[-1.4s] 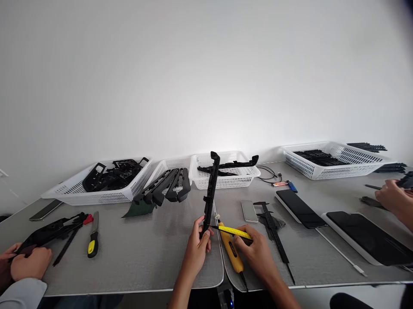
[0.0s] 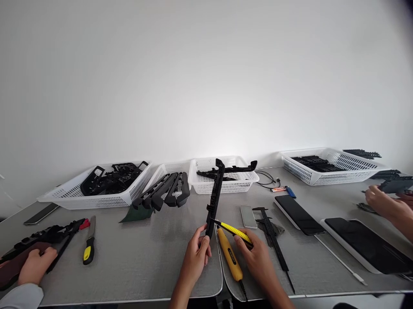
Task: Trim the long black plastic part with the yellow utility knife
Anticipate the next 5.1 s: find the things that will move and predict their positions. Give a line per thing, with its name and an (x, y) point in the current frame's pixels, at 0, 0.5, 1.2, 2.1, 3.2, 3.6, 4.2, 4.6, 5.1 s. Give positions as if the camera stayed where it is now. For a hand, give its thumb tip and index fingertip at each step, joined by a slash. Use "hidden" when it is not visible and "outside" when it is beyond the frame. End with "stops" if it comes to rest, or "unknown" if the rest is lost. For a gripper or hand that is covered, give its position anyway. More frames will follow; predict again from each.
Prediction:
long black plastic part: (214, 201) (218, 201) (215, 202) (210, 213) (206, 221) (207, 223) (209, 226) (210, 225) (207, 229)
left hand: (209, 233)/(209, 225) (206, 232)/(209, 227) (205, 232)/(207, 224) (212, 234)/(214, 237) (208, 231)/(209, 234) (208, 232)/(207, 224) stops
right hand: (235, 235)/(234, 235) (238, 232)/(238, 230) (240, 232)/(239, 228) (237, 233)/(234, 231) (232, 239)/(228, 237) (233, 240)/(229, 238) (231, 240)/(228, 238) (236, 237)/(233, 236) (235, 239)/(233, 239)

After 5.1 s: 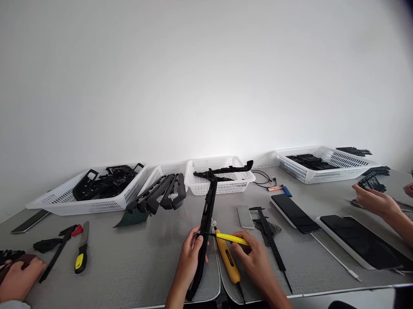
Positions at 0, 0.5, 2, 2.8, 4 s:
long black plastic part: (205, 233) (205, 236) (203, 242) (205, 249) (202, 253)

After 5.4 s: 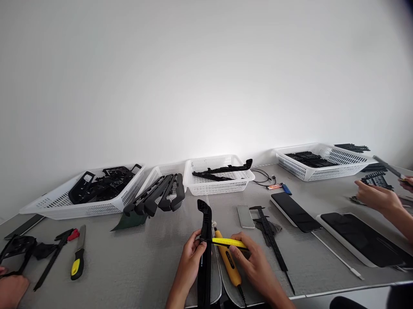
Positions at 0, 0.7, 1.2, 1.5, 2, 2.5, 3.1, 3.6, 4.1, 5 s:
long black plastic part: (205, 259) (203, 266) (203, 270) (203, 278) (203, 288) (203, 292) (204, 287) (203, 278) (203, 282) (205, 285)
left hand: (207, 239)/(206, 230) (204, 234)/(207, 236) (204, 236)/(207, 236) (204, 236)/(206, 241) (203, 236)/(204, 244) (202, 236)/(204, 243) (201, 235)/(200, 245) (199, 234)/(201, 241) (199, 236)/(202, 239) (202, 234)/(204, 234)
right hand: (232, 243)/(230, 246) (234, 240)/(233, 242) (234, 241)/(233, 242) (228, 250)/(226, 250) (230, 249)/(229, 248) (229, 252)/(226, 248) (227, 250)/(223, 246) (225, 249)/(222, 250) (228, 248)/(223, 248) (229, 247)/(224, 241)

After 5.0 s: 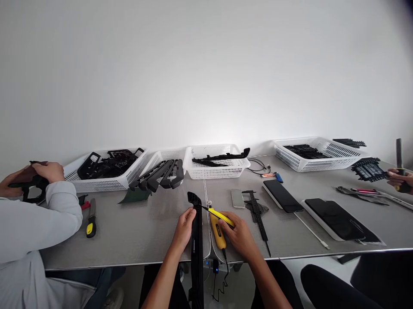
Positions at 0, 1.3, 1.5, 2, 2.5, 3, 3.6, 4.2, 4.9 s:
long black plastic part: (197, 247) (197, 240) stops

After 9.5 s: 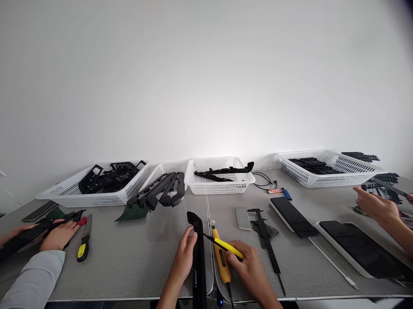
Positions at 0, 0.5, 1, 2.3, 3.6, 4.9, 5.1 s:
left hand: (194, 231)/(193, 226) (194, 231)/(194, 227) (196, 232)/(194, 226) (202, 234)/(202, 229) stops

